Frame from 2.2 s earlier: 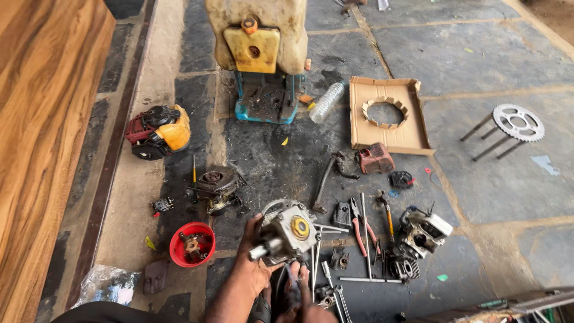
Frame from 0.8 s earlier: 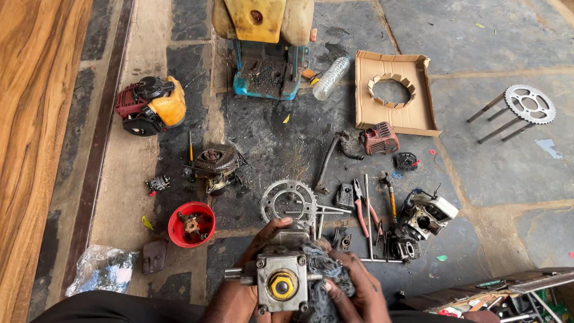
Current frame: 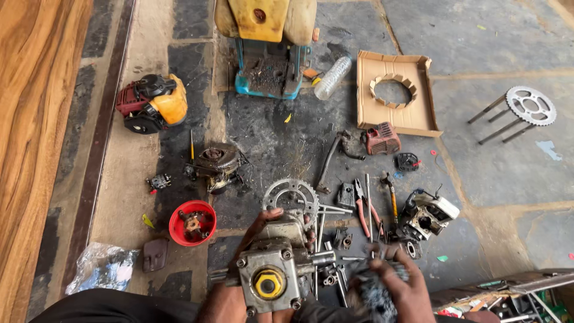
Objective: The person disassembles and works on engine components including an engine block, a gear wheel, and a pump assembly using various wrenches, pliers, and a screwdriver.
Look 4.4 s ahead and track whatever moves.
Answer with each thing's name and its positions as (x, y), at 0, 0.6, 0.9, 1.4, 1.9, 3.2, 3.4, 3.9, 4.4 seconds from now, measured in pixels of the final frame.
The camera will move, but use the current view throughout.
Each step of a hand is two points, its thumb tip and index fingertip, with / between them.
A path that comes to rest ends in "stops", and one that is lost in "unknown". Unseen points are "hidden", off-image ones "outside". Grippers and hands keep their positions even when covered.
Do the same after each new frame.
metal pump assembly with yellow cap: (274, 269) (279, 280) (280, 289) (282, 287) (280, 277) (297, 240) (304, 226) (303, 204) (292, 192)
dark cotton waste rag: (377, 289) (347, 301) (346, 298) (353, 296) (354, 299) (379, 285) stops
left hand: (277, 209)/(304, 219) (267, 228)/(288, 220) (289, 282)/(305, 241) (291, 276)/(307, 241) (272, 224)/(300, 224) (275, 209)/(301, 217) (273, 204)/(298, 211) (262, 196)/(272, 206) (279, 192)/(269, 171)
right hand: (379, 262)/(375, 250) (333, 289)/(327, 276) (331, 300)/(322, 285) (333, 302)/(331, 276) (337, 286)/(333, 275) (368, 259)/(386, 255) (337, 250)/(348, 220) (298, 222)/(316, 185) (288, 215)/(292, 168)

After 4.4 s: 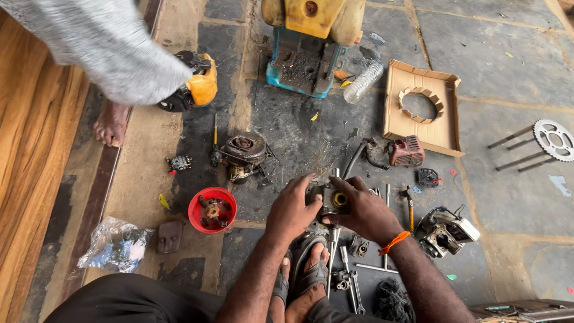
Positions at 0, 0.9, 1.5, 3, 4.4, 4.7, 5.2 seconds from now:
metal pump assembly with yellow cap: (332, 199) (335, 201) (335, 201) (344, 207) (344, 201) stops
T-handle socket wrench: (387, 199) (387, 199) (387, 199) (413, 221) (429, 191) (421, 191) (411, 183)
left hand: (319, 197)/(310, 174) (386, 253)/(393, 261) (409, 249)/(391, 243) (354, 238)/(348, 180) (353, 224)/(348, 179) (354, 224)/(350, 180) (352, 220)/(351, 182)
right hand: (327, 222)/(336, 175) (391, 271)/(392, 260) (411, 303)/(415, 283) (406, 255)/(401, 257) (520, 142)/(478, 178) (510, 138)/(471, 169) (491, 141)/(476, 138)

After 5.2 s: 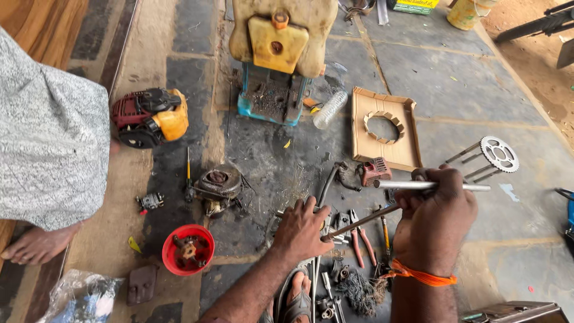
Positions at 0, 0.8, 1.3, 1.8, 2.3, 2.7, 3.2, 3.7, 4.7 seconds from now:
metal pump assembly with yellow cap: (323, 223) (321, 234) (325, 230) (326, 230) (325, 231) (324, 229) (324, 233) (314, 232) (319, 240)
T-handle socket wrench: (381, 213) (390, 232) (401, 205) (389, 197) (384, 191) (371, 184) (374, 186) (396, 225) (386, 211)
left hand: (329, 245)/(326, 207) (333, 253)/(327, 207) (329, 252)/(326, 208) (331, 252)/(326, 208) (330, 251)/(325, 210) (333, 255)/(327, 213) (326, 264)/(330, 220) (303, 256)/(330, 228) (333, 254)/(315, 215)
right hand: (445, 172)/(433, 168) (400, 187)/(388, 189) (490, 151)/(459, 189) (475, 146)/(449, 165) (446, 143)/(442, 143) (411, 147)/(404, 140) (428, 151)/(378, 166) (477, 156)/(439, 186) (490, 158)/(436, 185)

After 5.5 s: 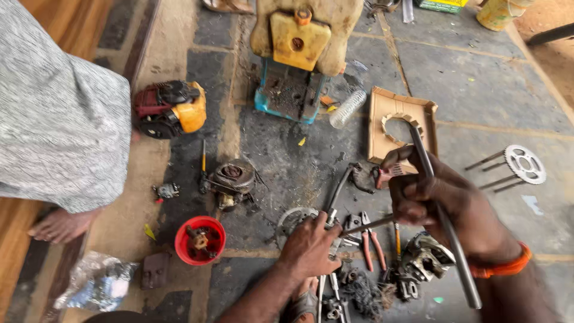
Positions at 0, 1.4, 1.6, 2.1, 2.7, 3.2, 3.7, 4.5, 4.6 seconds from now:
metal pump assembly with yellow cap: (332, 239) (324, 242) (323, 241) (324, 241) (325, 241) (324, 242) (324, 243) (319, 236) (318, 235)
T-handle socket wrench: (386, 222) (359, 201) (357, 201) (359, 207) (355, 204) (359, 199) (355, 195) (336, 198) (330, 195)
left hand: (339, 260)/(334, 221) (340, 256)/(306, 222) (340, 254)/(306, 221) (340, 253)/(306, 221) (341, 253)/(308, 220) (342, 256)/(306, 223) (338, 262)/(306, 223) (333, 257)/(303, 216) (333, 255)/(303, 215)
right hand: (435, 181)/(421, 179) (429, 151)/(406, 163) (428, 149)/(408, 165) (423, 165)/(418, 172) (412, 170)/(411, 160) (425, 155)/(416, 163) (411, 147)/(402, 160) (343, 147)/(312, 135) (340, 136)/(313, 122)

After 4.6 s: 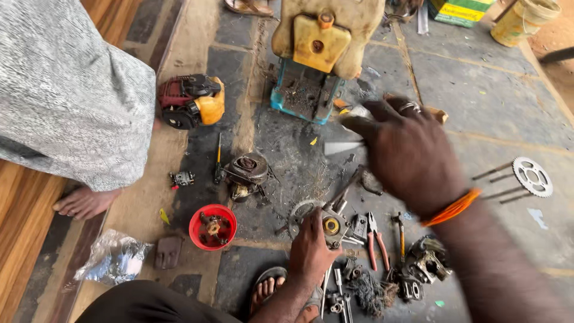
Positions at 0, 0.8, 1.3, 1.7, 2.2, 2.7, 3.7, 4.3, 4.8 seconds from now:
T-handle socket wrench: (352, 182) (360, 186) (376, 178) (375, 172) (360, 194) (475, 253) (370, 308) (379, 314) (379, 314)
left hand: (344, 249)/(317, 207) (358, 242)/(315, 203) (345, 210)/(342, 193) (340, 209)/(336, 199) (336, 219)/(331, 205) (327, 216)/(327, 207) (332, 219)/(323, 203) (324, 212)/(319, 201) (320, 212)/(327, 202)
right hand: (367, 125)/(341, 111) (409, 123)/(383, 129) (412, 151)/(414, 133) (395, 170)/(455, 151) (411, 139)/(370, 137) (529, 200)/(481, 199) (370, 296)/(372, 300) (348, 224)/(357, 231) (350, 226)/(357, 221)

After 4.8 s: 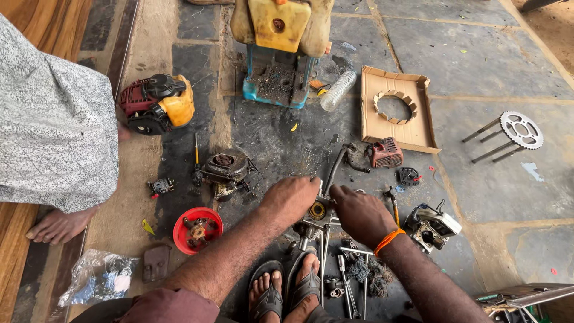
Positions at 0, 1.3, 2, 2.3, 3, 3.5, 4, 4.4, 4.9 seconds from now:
left hand: (301, 196)/(308, 184) (299, 196)/(302, 187) (305, 208)/(293, 205) (296, 225)/(295, 204) (295, 217)/(285, 211) (301, 219)/(287, 209) (301, 223)/(288, 212) (300, 219)/(288, 206) (299, 213)/(285, 208)
right hand: (331, 204)/(339, 198) (331, 208)/(336, 202) (328, 204)/(337, 196) (328, 203)/(334, 194) (327, 205)/(331, 192) (329, 204)/(338, 200) (327, 209)/(331, 194) (330, 205)/(333, 201) (320, 230)/(333, 224)

